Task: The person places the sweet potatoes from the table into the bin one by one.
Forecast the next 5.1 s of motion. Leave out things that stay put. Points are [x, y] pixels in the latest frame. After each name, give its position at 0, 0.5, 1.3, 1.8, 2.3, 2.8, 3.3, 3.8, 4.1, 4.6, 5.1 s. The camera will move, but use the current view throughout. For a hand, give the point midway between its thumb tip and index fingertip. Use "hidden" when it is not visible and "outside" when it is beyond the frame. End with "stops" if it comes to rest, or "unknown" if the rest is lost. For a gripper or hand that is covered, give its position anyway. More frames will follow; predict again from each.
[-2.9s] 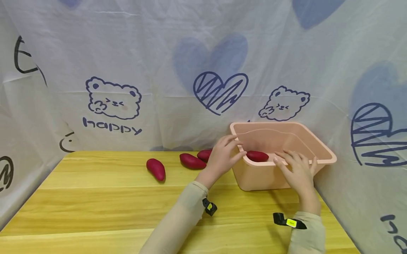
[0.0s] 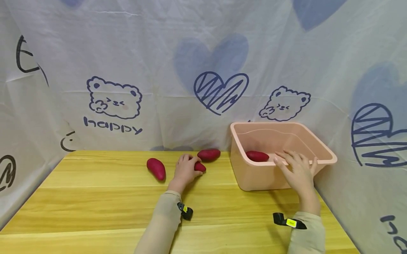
red sweet potato: [196, 166] [196, 164] [195, 149] [206, 148] [215, 144] [227, 140] [244, 138] [252, 140] [256, 142] [258, 145] [258, 145]
left hand: [201, 164] [201, 163] [205, 153] [212, 149] [218, 145] [230, 141] [245, 140] [253, 142] [256, 144] [257, 146] unknown

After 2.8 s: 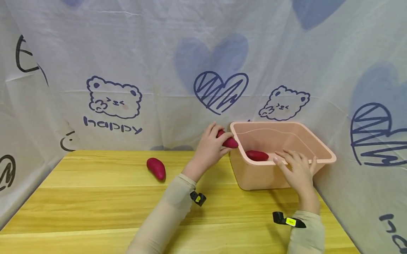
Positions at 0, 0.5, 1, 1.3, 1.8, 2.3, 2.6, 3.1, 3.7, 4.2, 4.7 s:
red sweet potato: [227, 140] [243, 138] [252, 139] [256, 141] [258, 144] [258, 145] [258, 145] [256, 155] stops
left hand: [230, 141] [245, 140] [253, 142] [256, 143] [257, 146] unknown

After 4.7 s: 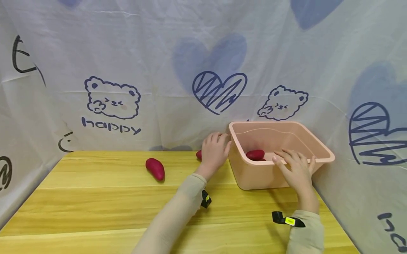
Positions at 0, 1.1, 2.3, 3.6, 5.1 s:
red sweet potato: [200, 155] [200, 155] [211, 154] [211, 151] [223, 132]
left hand: [226, 139] [219, 153] [212, 154] [213, 150] [221, 133]

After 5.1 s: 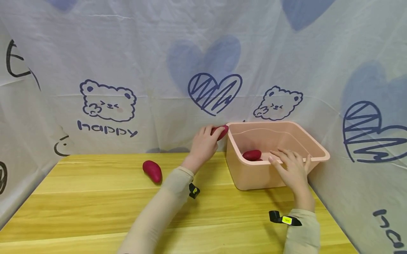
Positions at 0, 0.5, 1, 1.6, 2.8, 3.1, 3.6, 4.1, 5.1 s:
red sweet potato: [219, 133] [228, 130] [238, 130] [247, 132] [254, 137] [255, 138] [247, 148] stops
left hand: [218, 134] [227, 130] [236, 132] [247, 136] [253, 138] [253, 139] [251, 136] [249, 138] [238, 137]

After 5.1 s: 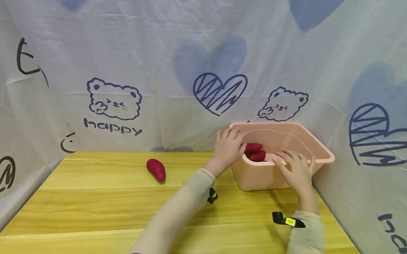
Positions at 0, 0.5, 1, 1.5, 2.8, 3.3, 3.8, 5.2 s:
left hand: [243, 137] [234, 141] [225, 150] [209, 159] [179, 157] [173, 163] [170, 168] [168, 175]

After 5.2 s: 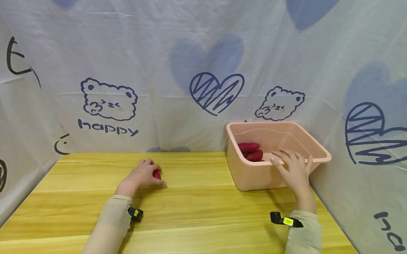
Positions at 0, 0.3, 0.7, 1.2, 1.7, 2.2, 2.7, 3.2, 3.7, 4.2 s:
red sweet potato: [155, 174] [157, 168] [160, 162] [165, 159] [168, 157] [178, 155] [191, 149] [206, 144] [221, 142] [235, 143]
left hand: [165, 175] [166, 168] [170, 162] [174, 158] [178, 158] [186, 155] [200, 150] [213, 145] [228, 143] [241, 144]

